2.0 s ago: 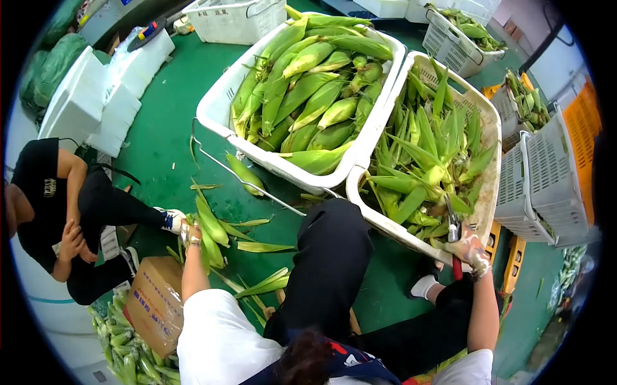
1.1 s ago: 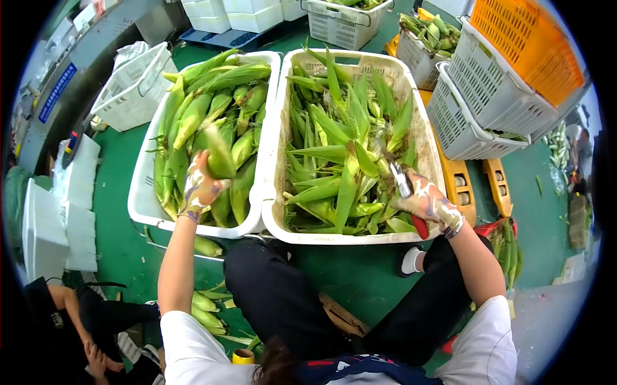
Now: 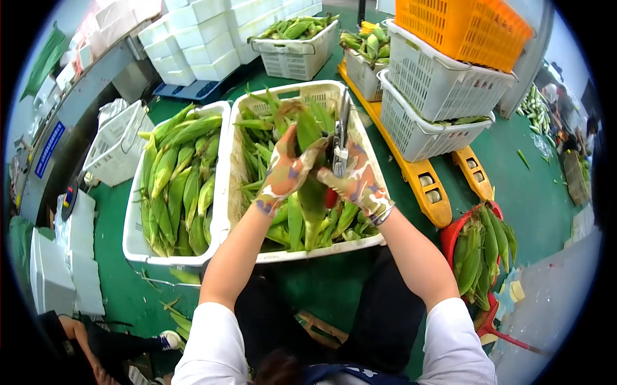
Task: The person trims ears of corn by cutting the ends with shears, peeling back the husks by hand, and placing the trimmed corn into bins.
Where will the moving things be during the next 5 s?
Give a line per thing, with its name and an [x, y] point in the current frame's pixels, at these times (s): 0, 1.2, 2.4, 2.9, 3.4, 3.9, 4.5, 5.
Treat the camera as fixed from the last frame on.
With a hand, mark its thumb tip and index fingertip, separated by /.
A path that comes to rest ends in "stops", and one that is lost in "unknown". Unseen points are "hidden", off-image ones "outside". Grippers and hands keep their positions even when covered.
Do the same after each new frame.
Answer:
red-handled shears: [340, 154] [342, 162] [376, 171] [359, 173] [350, 178] [367, 181] [361, 170] [343, 174]
green ear of corn: [310, 178] [307, 205] [320, 203] [311, 200] [314, 205] [317, 198] [309, 196] [310, 192]
left hand: [312, 155]/[294, 124] [293, 171]/[295, 168] [306, 186]/[311, 187] [300, 185]/[303, 186] [305, 188]/[305, 184] [298, 182]/[303, 179] [292, 177]/[294, 169] [318, 209]/[312, 180]
right hand: [321, 168]/[332, 133] [322, 170]/[330, 162] [356, 183]/[356, 173] [336, 181]/[343, 181] [329, 187]/[336, 181] [346, 188]/[353, 177] [347, 179]/[340, 187] [324, 184]/[336, 170]

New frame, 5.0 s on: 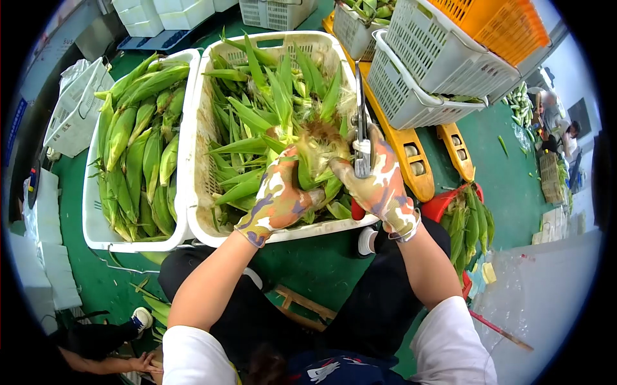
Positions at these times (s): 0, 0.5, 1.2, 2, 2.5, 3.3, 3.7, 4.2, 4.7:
red-handled shears: [362, 149] [343, 159] [359, 145] [333, 108] [328, 171] [321, 175] [288, 189] [291, 154] [311, 148]
green ear of corn: [312, 168] [316, 170] [315, 167] [303, 156] [222, 182] [208, 164] [236, 121] [246, 104] [218, 140]
left hand: [322, 192]/[314, 152] [324, 186]/[314, 155] [318, 188]/[310, 157] [320, 159]/[300, 122] [247, 150]/[234, 121] [181, 104]/[179, 90] [153, 122]/[176, 114] [171, 131]/[186, 123] [133, 123]/[143, 134]
right hand: [336, 161]/[350, 142] [329, 168]/[336, 140] [339, 153]/[339, 144] [323, 124]/[342, 110] [315, 195]/[332, 162] [303, 198]/[310, 176] [273, 210]/[308, 161] [286, 165]/[291, 146] [298, 166]/[322, 146]

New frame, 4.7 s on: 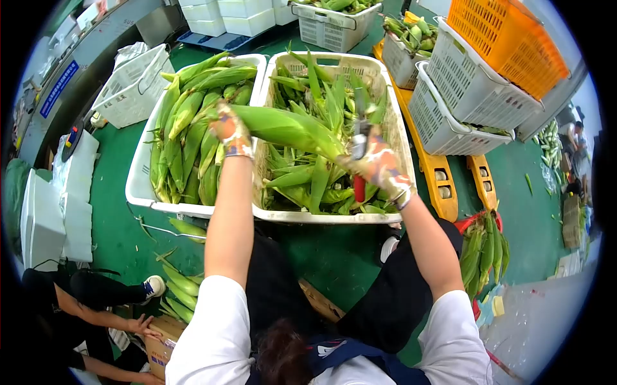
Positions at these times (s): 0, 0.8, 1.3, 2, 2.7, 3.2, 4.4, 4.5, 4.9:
red-handled shears: [360, 142] [398, 130] [361, 173] [357, 177] [434, 118] [390, 133] [410, 142] [404, 152] [441, 166]
green ear of corn: [284, 129] [189, 171] [191, 294] hidden hidden hidden hidden hidden hidden
green ear of corn: [186, 113] [186, 113] [186, 113] [186, 113] [352, 143] [374, 170] [377, 158] [374, 168] [389, 175]
left hand: [217, 98]/[219, 111] [145, 176]/[145, 174] [165, 287]/[162, 289] [189, 132]/[181, 129] [318, 183]/[314, 153] [364, 141]/[368, 131] [373, 134]/[376, 128] [376, 142]/[379, 142] [371, 147]/[375, 149]
right hand: [349, 154]/[368, 144] [382, 124]/[383, 117] [352, 186]/[362, 165] [344, 190]/[356, 170] [413, 119]/[419, 103] [384, 144]/[390, 116] [399, 141]/[410, 128] [395, 156]/[405, 150] [418, 168]/[428, 161]

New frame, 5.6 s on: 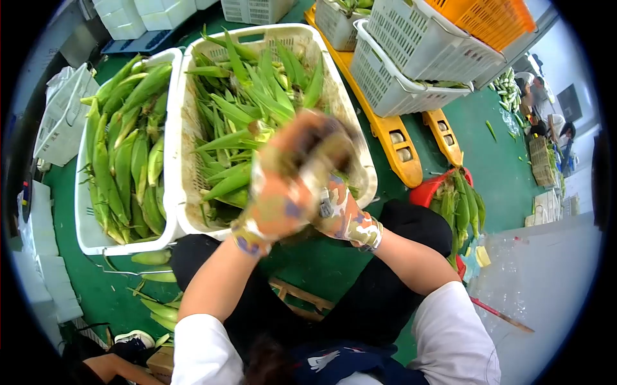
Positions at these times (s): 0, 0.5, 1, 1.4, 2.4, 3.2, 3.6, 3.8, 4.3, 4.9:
red-handled shears: [325, 204] [348, 114] [343, 149] [326, 180] [288, 208] [310, 188] [282, 148] [302, 124] [297, 137] [315, 187]
green ear of corn: [313, 183] [274, 205] [249, 214] [257, 217] [210, 135] [189, 140] [215, 152] [232, 137] [132, 180] [168, 314]
left hand: [329, 160]/[328, 126] [268, 197]/[290, 147] [256, 147]/[256, 144] [273, 164]/[275, 153] [137, 118]/[146, 114] [109, 132]/[131, 124] [136, 130]/[167, 123] [152, 169]/[170, 143] [76, 205]/[83, 192] [135, 303]/[135, 305]
right hand: [306, 200]/[308, 173] [335, 132]/[317, 123] [327, 176]/[331, 130] [317, 209]/[318, 179] [278, 228]/[269, 228] [305, 223]/[313, 186] [278, 158]/[293, 138] [284, 131]/[287, 131] [287, 156]/[303, 124] [303, 207]/[318, 175]

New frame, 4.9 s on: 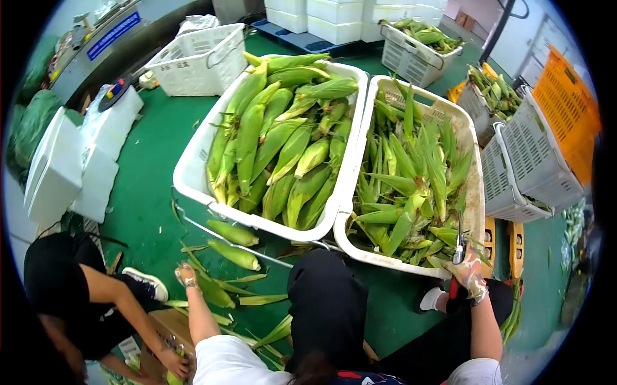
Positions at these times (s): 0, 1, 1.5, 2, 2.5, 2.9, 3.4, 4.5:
red-handled shears: [459, 250] [482, 216] [500, 224] [501, 216] [524, 204] [506, 206] [493, 203] [498, 201]
green ear of corn: hidden hidden [493, 209] [498, 197] [497, 204] [490, 207] [476, 229] [471, 228]
left hand: [184, 260]/[181, 262] [294, 172]/[280, 151] [489, 217]/[494, 183] [507, 204]/[503, 177] [484, 213]/[488, 188] [491, 212]/[490, 207] [480, 209]/[484, 198] [469, 201]/[468, 194]
right hand: [445, 262]/[462, 242] [477, 233]/[490, 216] [495, 233]/[507, 205] [491, 229]/[501, 199] [517, 202]/[526, 186] [503, 212]/[511, 202] [490, 216]/[503, 200] [496, 211]/[501, 202]

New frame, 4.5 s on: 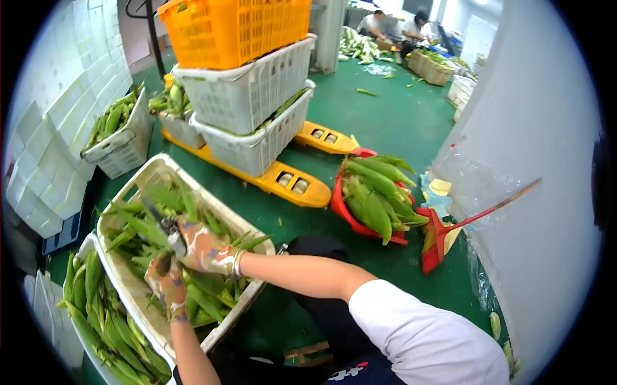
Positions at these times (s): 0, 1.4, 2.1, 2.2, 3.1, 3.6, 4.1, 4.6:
red-handled shears: [174, 237] [180, 238] [180, 275] [182, 275] [209, 308] [180, 278] [183, 274] [187, 254]
green ear of corn: [193, 271] [172, 277] [169, 304] [180, 300] [135, 280] [141, 252] [146, 286] [150, 277]
left hand: [172, 259]/[168, 254] [193, 280]/[176, 259] [158, 272]/[148, 262] [169, 273]/[158, 262] [83, 306]/[84, 295] [94, 293]/[101, 287] [95, 292]/[90, 288] [108, 290]/[116, 269]
right hand: [181, 245]/[180, 229] [174, 266]/[167, 248] [194, 293]/[179, 256] [195, 291]/[180, 259] [208, 326]/[216, 311] [176, 282]/[178, 280] [200, 290]/[195, 264] [201, 269]/[200, 250]

